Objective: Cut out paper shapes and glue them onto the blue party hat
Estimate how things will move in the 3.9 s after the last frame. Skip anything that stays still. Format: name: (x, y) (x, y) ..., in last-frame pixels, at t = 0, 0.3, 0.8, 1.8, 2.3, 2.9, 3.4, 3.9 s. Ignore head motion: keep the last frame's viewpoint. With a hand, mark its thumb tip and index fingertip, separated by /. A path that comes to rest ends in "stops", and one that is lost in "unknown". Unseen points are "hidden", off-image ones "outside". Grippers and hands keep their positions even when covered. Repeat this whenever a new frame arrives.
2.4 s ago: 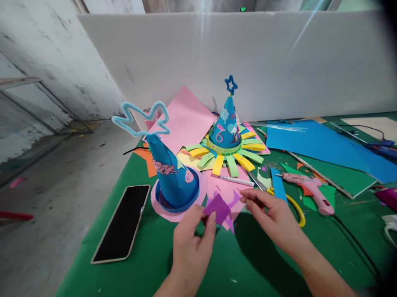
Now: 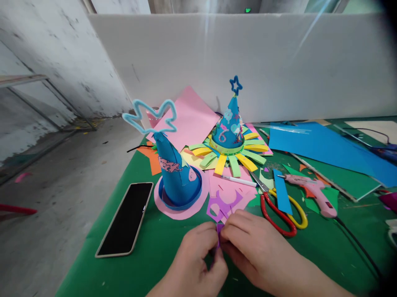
purple rectangular paper strip: (219, 236) (219, 240) (223, 246) (214, 253) (220, 238) (216, 245) (229, 243) (225, 247)
left hand: (219, 247)/(216, 262) (218, 247)/(215, 263) (219, 229)/(219, 248) (210, 236)/(212, 254) (216, 244)/(221, 259) (220, 239)/(226, 243) (217, 254)/(214, 251) (203, 256)/(206, 253)
right hand: (228, 244)/(226, 249) (223, 248)/(225, 251) (232, 225)/(230, 203) (228, 233)/(226, 229) (231, 238)/(230, 243) (296, 263)/(281, 256) (241, 238)/(246, 254) (236, 243)/(232, 245)

